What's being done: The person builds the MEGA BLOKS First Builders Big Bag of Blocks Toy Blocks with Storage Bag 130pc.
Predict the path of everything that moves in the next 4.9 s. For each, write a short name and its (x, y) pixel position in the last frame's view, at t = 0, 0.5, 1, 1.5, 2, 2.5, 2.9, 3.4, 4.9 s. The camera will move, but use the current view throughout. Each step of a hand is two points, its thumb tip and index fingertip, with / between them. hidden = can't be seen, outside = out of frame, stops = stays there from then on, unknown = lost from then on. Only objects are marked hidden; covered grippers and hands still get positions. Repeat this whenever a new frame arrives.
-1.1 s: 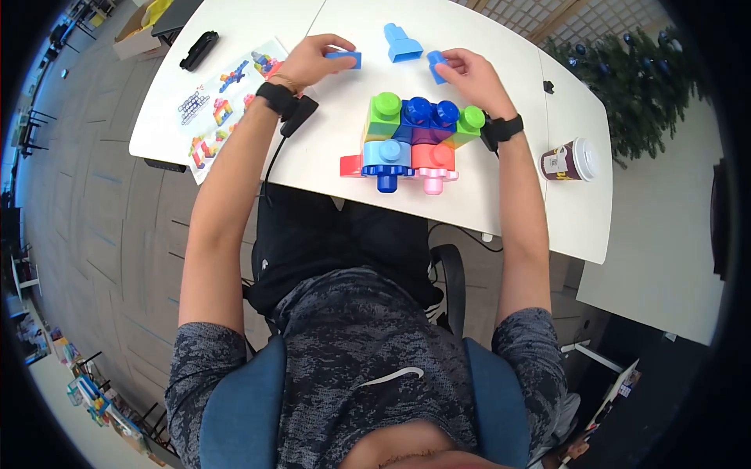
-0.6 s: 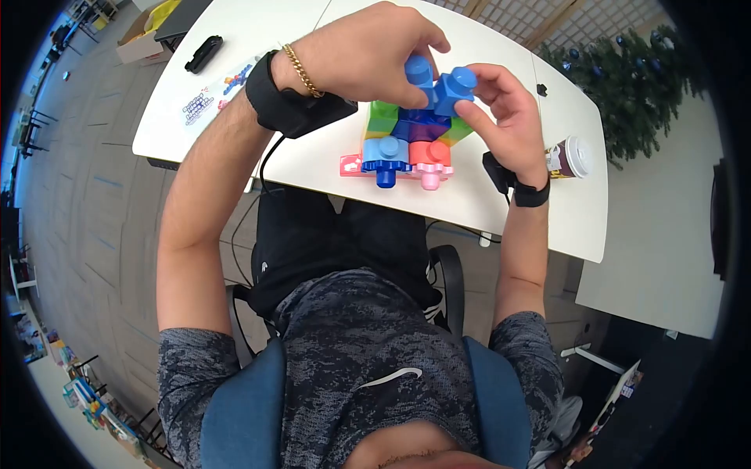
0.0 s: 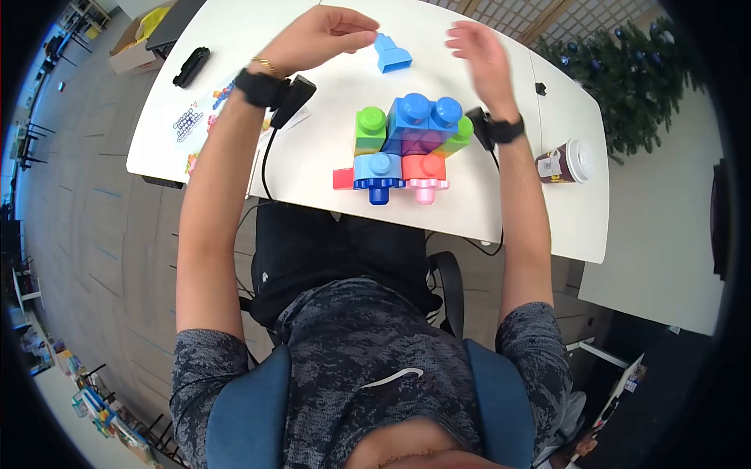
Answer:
light blue curved block: (394, 59) (387, 67) (462, 53) (493, 61) (432, 95) stops
light blue single-stud block: (384, 43) (375, 63) (355, 75) (341, 97) (337, 111) (337, 113) (320, 62) (453, 17) (448, 48)
left hand: (370, 39)/(376, 26) (360, 60)/(373, 53) (350, 80)/(349, 63) (334, 107)/(332, 91) (328, 120)/(327, 103) (326, 122)/(327, 103) (309, 83)/(306, 54) (453, 67)/outside (246, 143)/(242, 140)
right hand: (458, 34)/(451, 21) (384, 75)/(388, 61) (475, 36)/(445, 39) (521, 57)/(481, 21) (418, 111)/(407, 83) (421, 121)/(402, 76) (451, 91)/(442, 14) (461, 88)/(462, 25) (458, 218)/(480, 190)

